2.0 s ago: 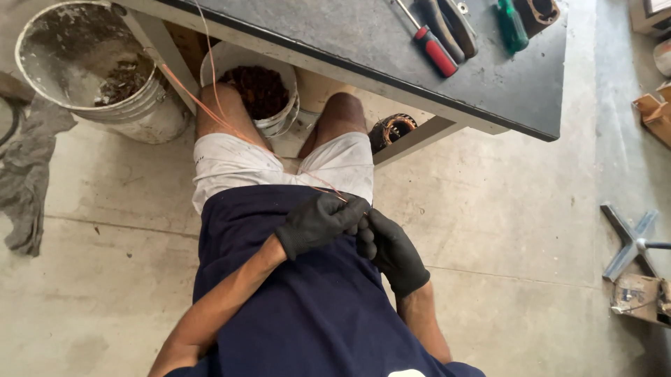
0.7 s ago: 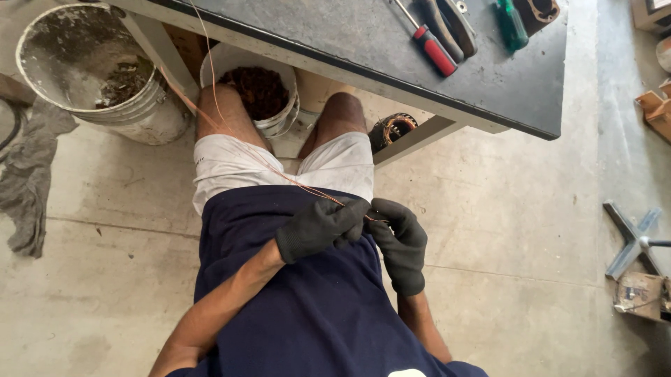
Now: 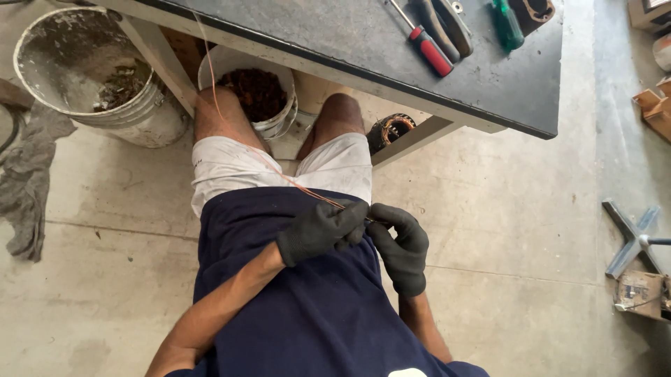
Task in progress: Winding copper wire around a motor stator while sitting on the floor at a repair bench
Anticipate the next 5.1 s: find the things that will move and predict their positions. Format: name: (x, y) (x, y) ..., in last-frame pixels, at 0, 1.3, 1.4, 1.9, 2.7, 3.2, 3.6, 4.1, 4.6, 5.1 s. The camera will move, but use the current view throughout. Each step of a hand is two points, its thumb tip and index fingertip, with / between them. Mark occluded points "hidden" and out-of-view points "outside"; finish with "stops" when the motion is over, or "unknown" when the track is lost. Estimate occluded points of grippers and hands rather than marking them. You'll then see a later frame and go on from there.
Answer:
thin copper wire strands: (257, 159) (244, 146) (244, 141) (244, 129) (250, 116) (248, 113) (251, 113) (271, 115) (249, 130) (249, 124)
left hand: (364, 209)/(362, 228) (360, 205)/(351, 243) (360, 205)/(352, 242) (359, 205)/(352, 238) (360, 195)/(357, 230) (361, 192)/(357, 228) (357, 194)/(355, 229) (354, 194)/(347, 222) (353, 195)/(347, 225) (359, 196)/(351, 226)
right hand: (364, 225)/(374, 211) (389, 198)/(370, 232) (385, 202)/(374, 240) (366, 221)/(363, 234) (355, 218)/(351, 229) (357, 215)/(353, 230) (357, 215)/(353, 230) (356, 210)/(354, 208) (354, 215)/(353, 214) (357, 223)/(354, 222)

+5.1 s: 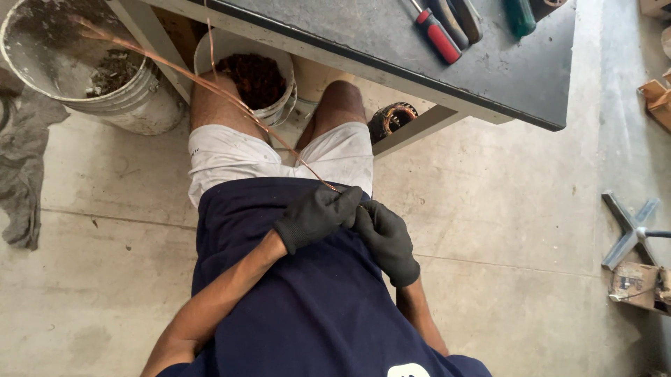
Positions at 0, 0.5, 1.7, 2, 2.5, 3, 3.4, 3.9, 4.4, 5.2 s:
thin copper wire strands: (246, 110) (241, 122) (264, 102) (253, 105) (243, 111) (262, 103) (294, 101) (254, 112) (287, 116) (330, 104)
left hand: (360, 187)/(352, 217) (357, 195)/(350, 228) (364, 210)/(355, 206) (366, 214)/(355, 207) (366, 211)/(354, 201) (362, 207)/(357, 202) (371, 221)/(374, 218) (370, 214)/(371, 208) (374, 221)/(365, 222) (358, 217)/(367, 202)
right hand: (358, 213)/(355, 213) (357, 212)/(359, 200) (365, 205)/(365, 198) (363, 206)/(366, 198) (363, 206)/(367, 194) (365, 209)/(363, 211) (383, 220)/(368, 217) (372, 215)/(372, 214) (380, 213)/(365, 212) (374, 214)/(384, 243)

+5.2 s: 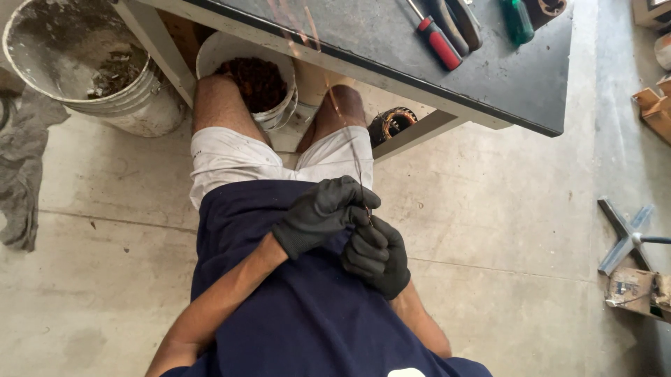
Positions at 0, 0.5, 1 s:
thin copper wire strands: (335, 105) (322, 106) (301, 140)
left hand: (363, 216)/(372, 202) (361, 206)/(368, 168) (307, 124)/(317, 118)
right hand: (378, 213)/(389, 242) (375, 210)/(357, 222) (397, 197)/(396, 216)

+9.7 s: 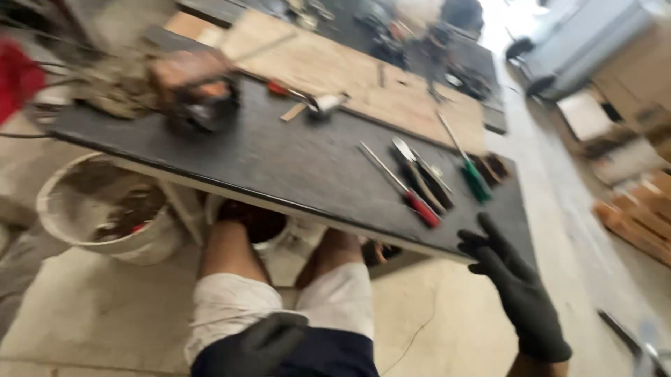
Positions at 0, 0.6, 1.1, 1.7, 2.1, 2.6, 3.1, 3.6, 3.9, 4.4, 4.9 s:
thin copper wire strands: (414, 337) (414, 337) outside outside outside (300, 375) (299, 375) (302, 364) (289, 299) (295, 291) (301, 289)
left hand: (287, 346)/(296, 330) outside/(172, 350) outside/(296, 365) outside outside (235, 354)/(228, 357) (233, 356)/(228, 358) (206, 347)/(215, 355) (193, 331)/(208, 332) (184, 332)/(199, 328) (182, 322)/(193, 314)
right hand: (476, 263)/(467, 230) outside/(426, 355) outside/(416, 356) (402, 376)/(392, 340) unknown

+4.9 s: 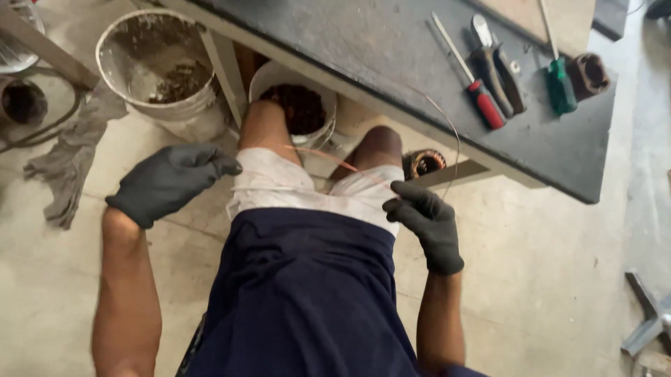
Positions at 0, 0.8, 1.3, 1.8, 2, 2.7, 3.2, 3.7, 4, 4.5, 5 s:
thin copper wire strands: (341, 163) (292, 161) (285, 178) (238, 197) (270, 197) (234, 192) (283, 120) (296, 133) (296, 132) (300, 136) (367, 166)
left hand: (221, 170)/(232, 167) (178, 159)/(169, 139) (118, 105)/(166, 105) (81, 108)/(111, 103) (98, 112)/(174, 114) (9, 55)/(72, 44) (350, 200)/(358, 217) (329, 212)/(344, 210) (336, 206)/(352, 195) (342, 203)/(361, 207) (358, 209)/(367, 232)
right hand: (399, 210)/(396, 187) (409, 198)/(406, 197) (368, 217)/(369, 210) (373, 232)/(393, 206) (401, 228)/(403, 210) (308, 260)/(301, 264) (319, 240)/(315, 228) (373, 235)/(375, 226) (341, 255)/(331, 261) (330, 263)/(328, 245) (334, 264)/(328, 256)

